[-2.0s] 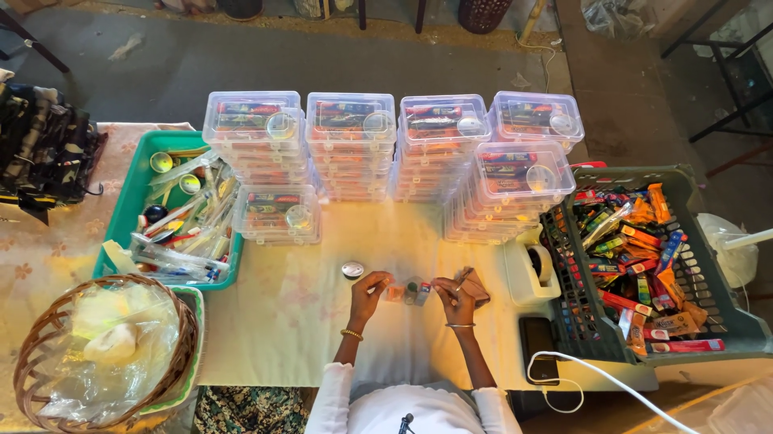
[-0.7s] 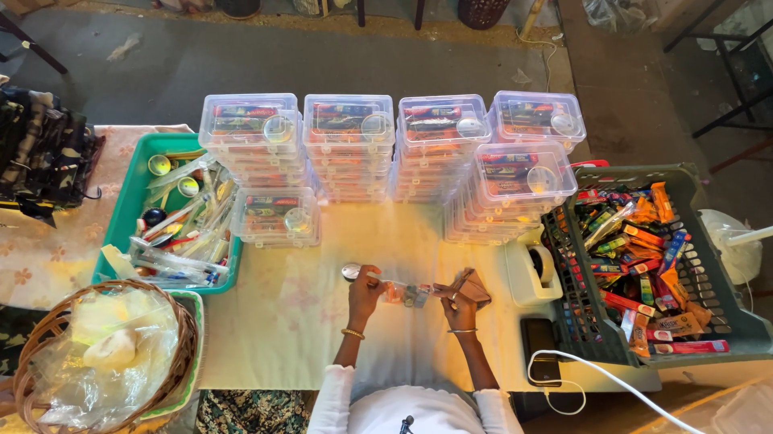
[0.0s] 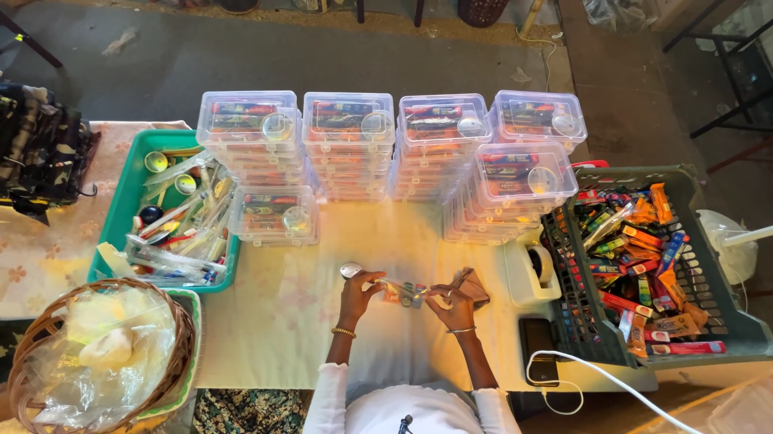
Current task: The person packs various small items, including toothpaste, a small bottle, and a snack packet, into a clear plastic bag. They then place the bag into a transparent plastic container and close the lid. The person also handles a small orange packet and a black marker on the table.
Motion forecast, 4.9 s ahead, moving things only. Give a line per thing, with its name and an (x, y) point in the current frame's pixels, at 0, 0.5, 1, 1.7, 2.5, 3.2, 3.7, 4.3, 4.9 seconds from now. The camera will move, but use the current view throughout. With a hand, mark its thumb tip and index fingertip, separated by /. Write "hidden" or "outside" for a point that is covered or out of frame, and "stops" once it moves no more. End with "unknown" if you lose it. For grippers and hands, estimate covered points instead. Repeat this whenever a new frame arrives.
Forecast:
clear plastic bag of toothpaste and small packets: (402, 293) (407, 286) (397, 279) (396, 281) (395, 283) (391, 280) (403, 269) stops
left hand: (383, 286)/(384, 273) (377, 280)/(380, 279) (367, 298)/(370, 298) (378, 303)/(363, 300) (375, 305)/(360, 300) (380, 309)/(366, 305) (377, 309)/(369, 305) (433, 331)/(417, 290) (406, 322)/(391, 296)
right hand: (428, 296)/(433, 292) (430, 292)/(442, 285) (422, 304)/(420, 299) (421, 301)/(422, 297) (422, 304)/(421, 304) (424, 299)/(436, 297) (439, 319)/(439, 317) outside (593, 430)/(626, 430)

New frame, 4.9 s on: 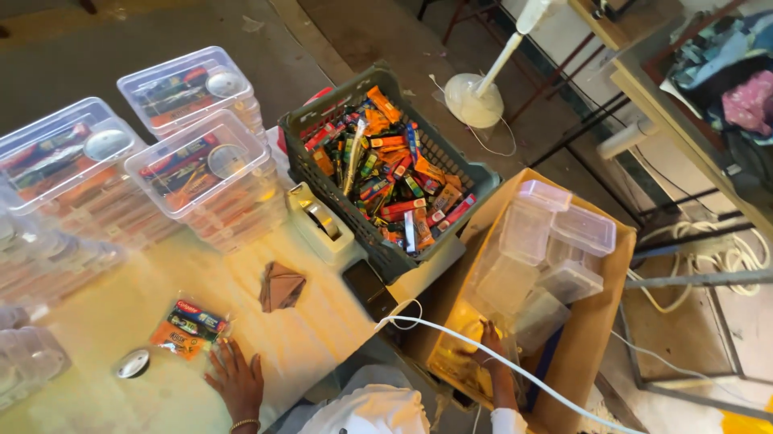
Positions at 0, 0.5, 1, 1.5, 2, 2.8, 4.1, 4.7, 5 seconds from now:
clear plastic bag of toothpaste and small packets: (191, 329) (191, 329) (191, 329) (191, 329) (191, 329) (191, 329) (251, 296) (229, 302) (205, 322)
transparent plastic container with hinged lid: (486, 340) (509, 374) (393, 354) (241, 326) (221, 331) (166, 354) (220, 308) (231, 308) (231, 308)
left hand: (257, 354)/(229, 337) (264, 347)/(242, 329) (268, 349)/(272, 342) (180, 366)/(231, 320) (195, 349)/(209, 323) (108, 395)/(137, 344) (192, 352)/(201, 327) (243, 341)/(253, 339) (227, 354)/(236, 359)
right hand: (469, 349)/(491, 335) (479, 408)/(493, 367) unknown

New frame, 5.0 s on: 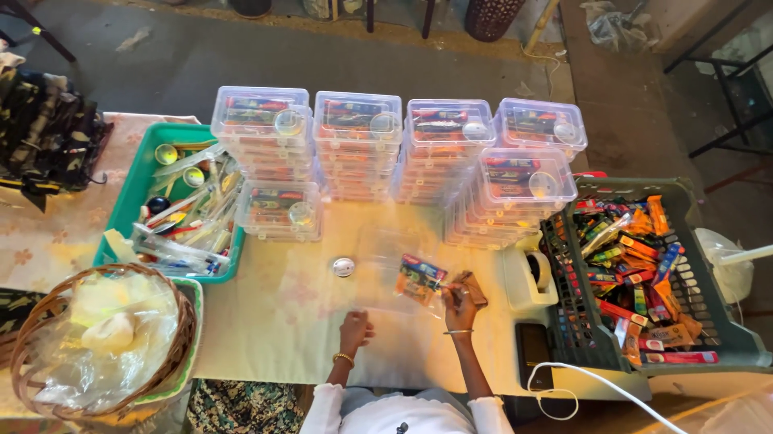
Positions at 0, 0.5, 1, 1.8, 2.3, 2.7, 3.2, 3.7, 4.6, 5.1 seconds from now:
clear plastic bag of toothpaste and small packets: (420, 281) (388, 289) (393, 287) (393, 286) (387, 281) (387, 282) (387, 286) (389, 289) (389, 296) (394, 300)
left hand: (371, 313)/(372, 321) (363, 310)/(359, 295) (383, 299)/(380, 268) (383, 309)/(386, 274) (375, 293)/(384, 274) (373, 294)/(381, 275) (375, 302)/(377, 275) (382, 294)/(377, 276) (390, 312)/(375, 284) (398, 312)/(378, 286)
right hand: (447, 288)/(450, 286) (418, 286)/(421, 284) (417, 278)/(417, 277) (415, 281)/(419, 277) (407, 301)/(398, 275) (407, 303)/(396, 275) (400, 302)/(393, 278) (400, 305)/(393, 277) (418, 283)/(424, 271) (431, 284)/(438, 274)

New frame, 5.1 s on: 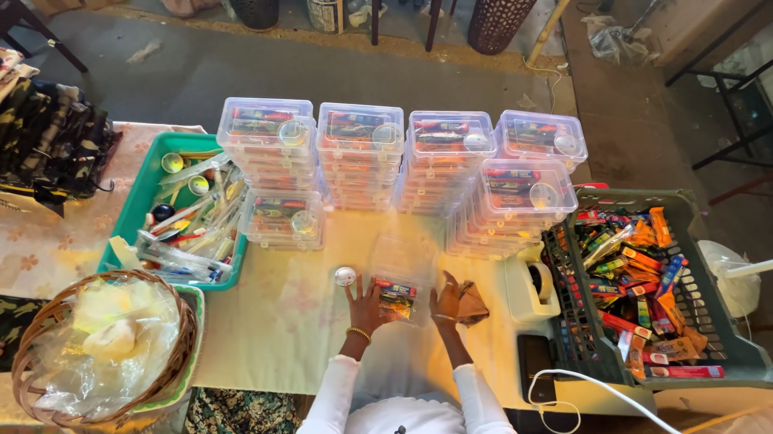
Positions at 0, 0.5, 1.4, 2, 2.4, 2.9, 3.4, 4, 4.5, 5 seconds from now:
clear plastic bag of toothpaste and small packets: (394, 300) (394, 298) (392, 283) stops
transparent plastic container with hinged lid: (397, 292) (397, 292) (397, 292) (391, 286) stops
small round cup with foil lid: (344, 276) (344, 276) (348, 277) (365, 275) (401, 303) (406, 305) stops
left hand: (399, 317)/(379, 290) (392, 323)/(376, 278) (357, 276)/(335, 266) (368, 277)/(360, 267) (395, 296)/(395, 292) (399, 304)/(402, 291) (400, 311)/(402, 296) (399, 307)/(400, 296) (405, 315)/(409, 297) (405, 314)/(410, 295)
right hand: (432, 289)/(438, 278) (404, 297)/(407, 283) (432, 293)/(436, 287) (417, 296)/(420, 300) (411, 298)/(413, 301) (403, 304)/(416, 302) (409, 301)/(412, 304) (405, 312)/(415, 306) (406, 314)/(417, 307) (419, 274)/(430, 270)

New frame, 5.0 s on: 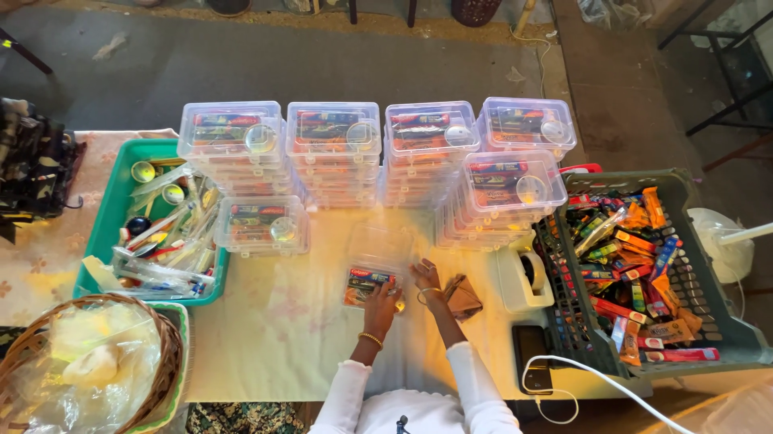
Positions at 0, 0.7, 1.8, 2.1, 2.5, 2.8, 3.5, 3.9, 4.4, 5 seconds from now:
clear plastic bag of toothpaste and small packets: (367, 286) (367, 286) (369, 286) (368, 285) (364, 282) (305, 257) (250, 211) stops
transparent plastic container with hinged lid: (378, 280) (379, 281) (377, 285) (377, 284) (374, 283) (319, 257) (263, 214) (257, 217) stops
small round cup with foil lid: (399, 304) hidden (395, 299) (396, 298) (389, 301) (340, 273) (275, 222) stops
left hand: (398, 308)/(401, 289) (396, 305)/(393, 298) (349, 298)/(341, 284) (351, 296)/(341, 288) (351, 293)/(337, 282) (280, 287)/(266, 275) (228, 230)/(211, 229) (230, 227)/(213, 228) (226, 238)/(203, 240) (386, 311)/(368, 285)
right hand: (411, 266)/(422, 261) (400, 292)/(402, 272) (403, 317)/(403, 300) (403, 316)/(403, 299) (398, 316)/(406, 296) (405, 316)/(413, 303) (406, 314)/(416, 304) (407, 314)/(416, 305) (408, 313)/(412, 304) (565, 255)/(580, 251)

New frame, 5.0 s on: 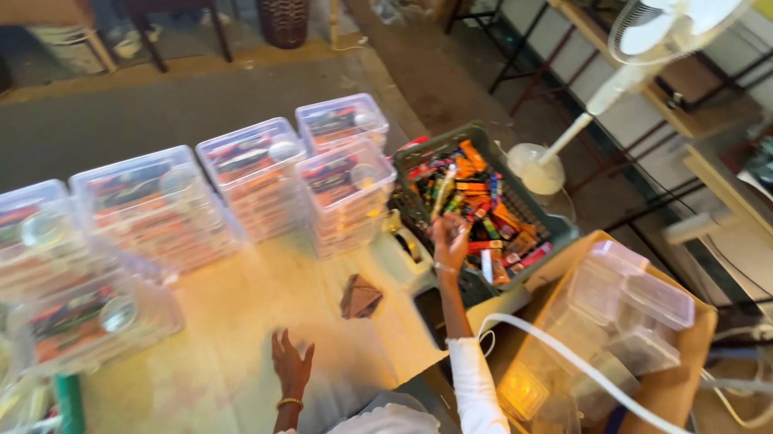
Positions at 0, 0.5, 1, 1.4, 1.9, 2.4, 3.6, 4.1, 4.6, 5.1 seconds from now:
handful of small toothpaste packets: hidden hidden (465, 223) (460, 228) (460, 228) (477, 202) (508, 206) (495, 210) (496, 202) (472, 222)
left hand: (311, 343)/(283, 327) (320, 356)/(294, 332) (327, 358)/(297, 331) (329, 356)/(300, 332) (329, 353)/(302, 329) (329, 353)/(302, 330) (336, 354)/(308, 332) stops
right hand: (439, 223)/(449, 214) (478, 243)/(480, 230) (472, 232)/(473, 215) (465, 248)/(455, 228) (462, 245)/(454, 219) (474, 215)/(480, 201) (517, 187)/(497, 187) (496, 220)/(504, 207) (498, 213)/(509, 198) (473, 236)/(472, 225)

